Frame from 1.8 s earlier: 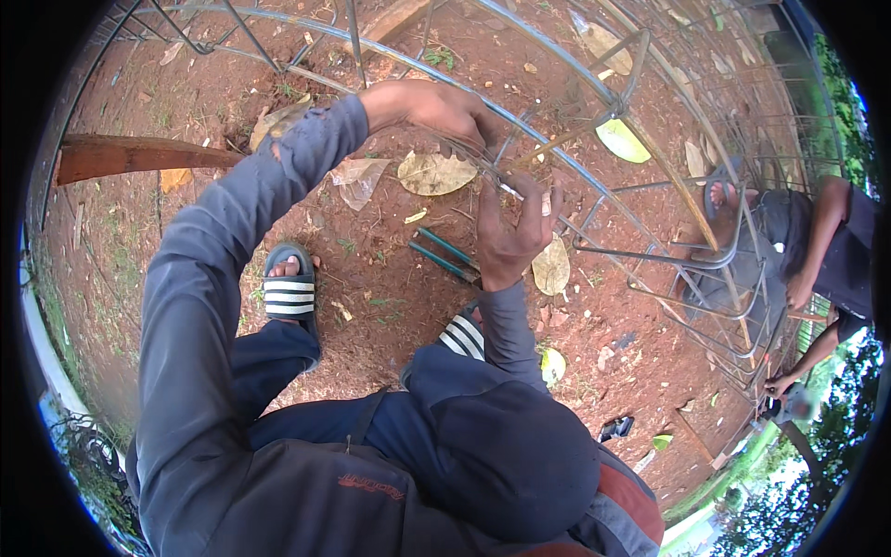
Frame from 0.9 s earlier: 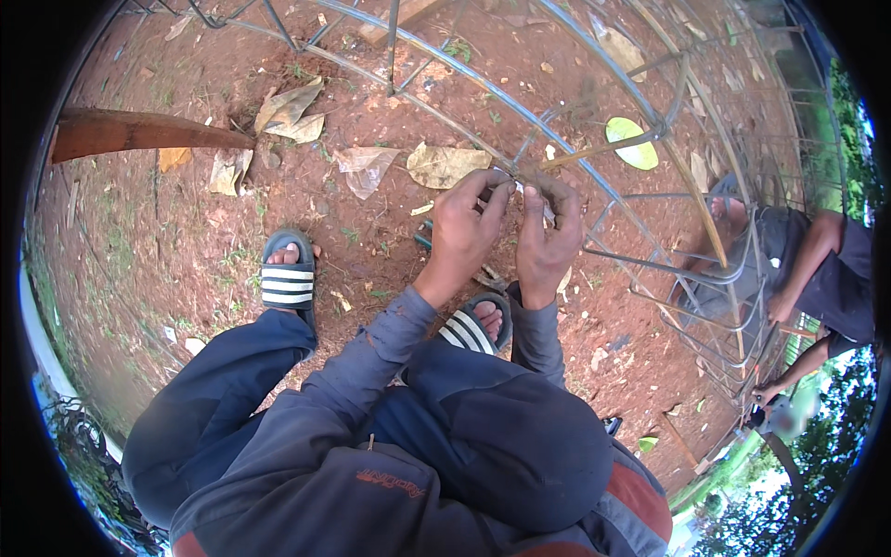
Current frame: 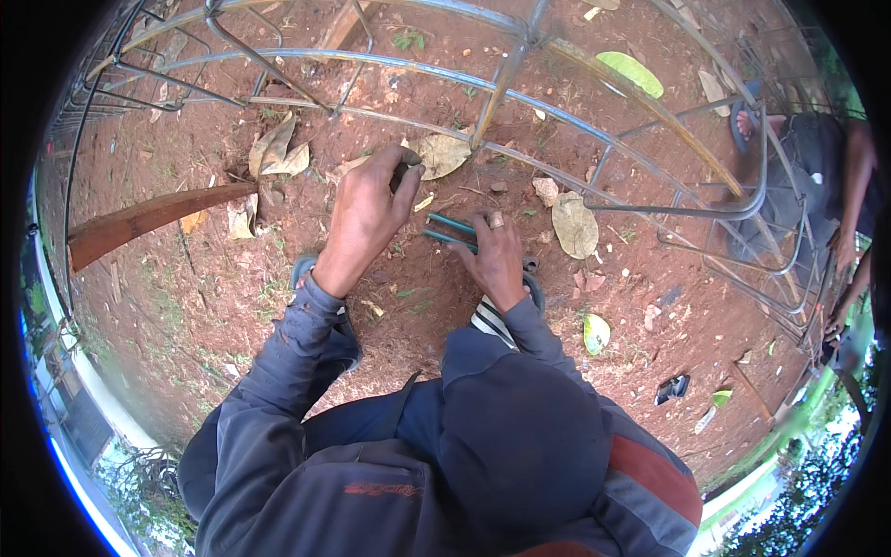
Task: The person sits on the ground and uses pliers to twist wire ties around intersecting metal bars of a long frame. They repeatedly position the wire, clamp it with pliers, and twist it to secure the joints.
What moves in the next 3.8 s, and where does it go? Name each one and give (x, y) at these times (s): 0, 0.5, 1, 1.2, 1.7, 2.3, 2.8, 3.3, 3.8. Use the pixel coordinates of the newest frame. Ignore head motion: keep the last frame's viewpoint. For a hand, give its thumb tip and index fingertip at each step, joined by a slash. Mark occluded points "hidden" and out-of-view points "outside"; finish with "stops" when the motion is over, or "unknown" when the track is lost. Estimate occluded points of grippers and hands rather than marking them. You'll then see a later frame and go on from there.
pliers with teal handles: (461, 235) (463, 254) (442, 257) (446, 241) (457, 224) (468, 226) (451, 210) (453, 207) (435, 207)
left hand: (423, 179)/(421, 166) (446, 264)/(450, 240) (402, 333)/(457, 297) (406, 314)/(471, 279) (417, 289)/(453, 269) (482, 266)/(490, 268) (453, 255)/(433, 238) (423, 284)/(438, 306) (428, 276)/(407, 254)
right hand: (458, 239)/(463, 212) (465, 275)/(462, 247) (474, 248)/(465, 236) (468, 233)/(452, 228) (471, 217)/(461, 224) (458, 237)/(479, 224) (420, 189)/(428, 203) (486, 224)/(468, 242) (432, 192)/(415, 213)

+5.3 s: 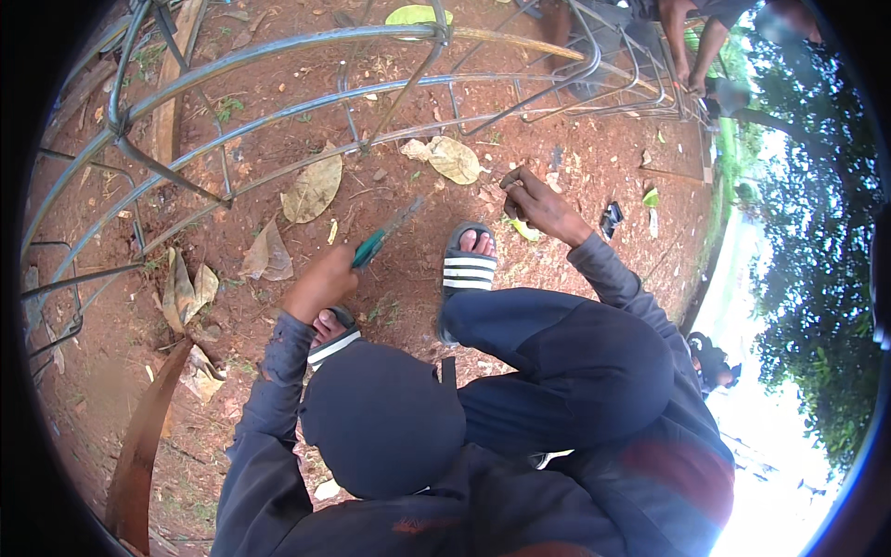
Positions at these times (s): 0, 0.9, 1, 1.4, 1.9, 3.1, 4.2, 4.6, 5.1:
pliers with teal handles: (377, 240) (361, 228) (359, 227) (352, 222) stops
thin wire tie: hidden (462, 189) (471, 189) (526, 198) (508, 190) (425, 172) (424, 151) (440, 141) (446, 134)
left hand: (356, 267)/(362, 249) (463, 200)/(461, 197) (478, 204)/(474, 196) (524, 184)/(524, 184) (441, 179)/(447, 176) (418, 169)/(416, 154) (418, 167)/(418, 153) (436, 154)/(439, 139) (440, 145)/(445, 138)
right hand: (511, 188)/(506, 190) (471, 174)/(455, 171) (477, 185)/(475, 180) (534, 213)/(532, 206) (573, 196)/(573, 181) (464, 247)/(453, 244) (449, 135)/(473, 47) (461, 140)/(471, 103) (457, 139)/(471, 101)

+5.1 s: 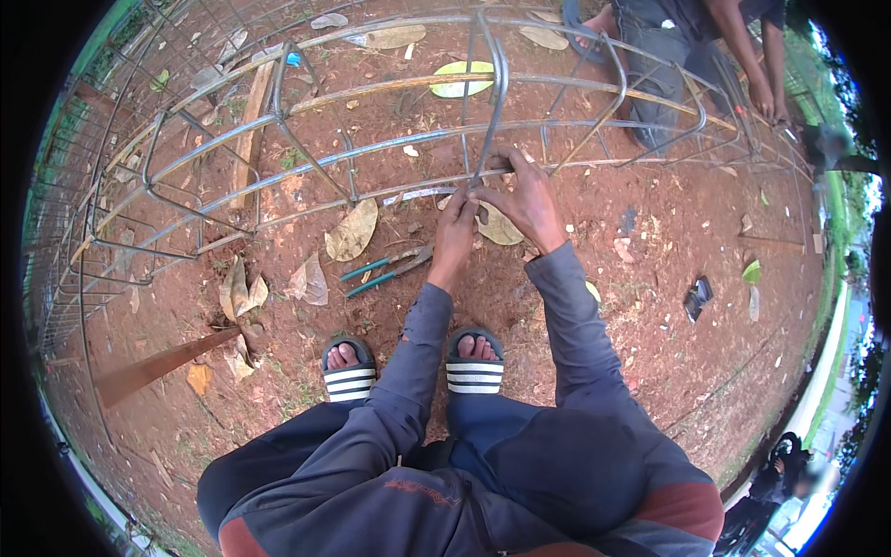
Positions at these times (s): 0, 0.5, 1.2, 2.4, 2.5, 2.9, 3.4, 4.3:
left hand: (471, 201)/(479, 194) (471, 200)/(481, 191) (440, 172)/(455, 168) (448, 158)/(455, 149) (449, 162)/(455, 153) (441, 182)/(456, 176) (455, 214)/(455, 191) (471, 212)/(480, 207)
right hand: (474, 193)/(494, 153) (475, 189)/(488, 164) (469, 187)/(475, 184) (460, 191)/(476, 184) (461, 193)/(476, 185) (461, 192)/(475, 187) (463, 188)/(476, 184) (474, 203)/(474, 198)

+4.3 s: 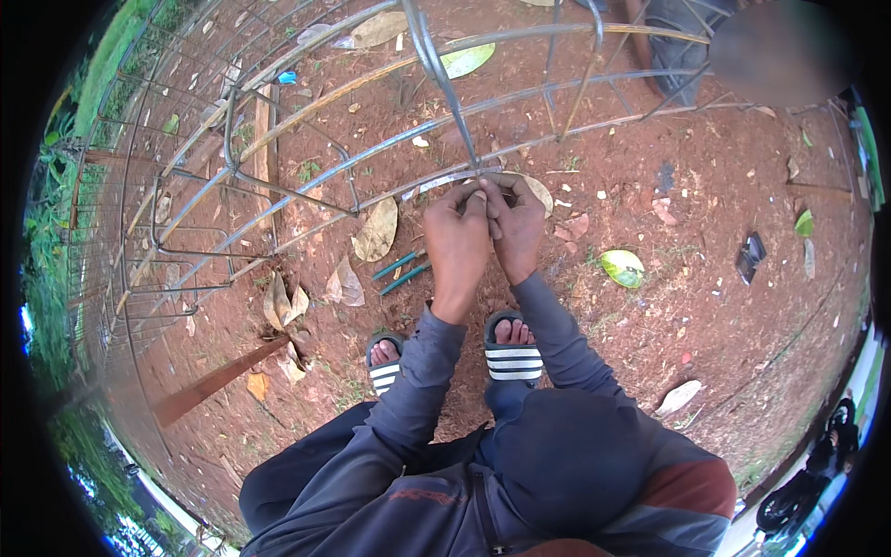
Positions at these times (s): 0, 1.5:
pliers with teal handles: (409, 267) (436, 273)
thin wire tie: (482, 182) (479, 164)
left hand: (477, 199)/(488, 191) (443, 284)/(444, 271)
right hand: (484, 187)/(484, 181) (462, 277)/(464, 262)

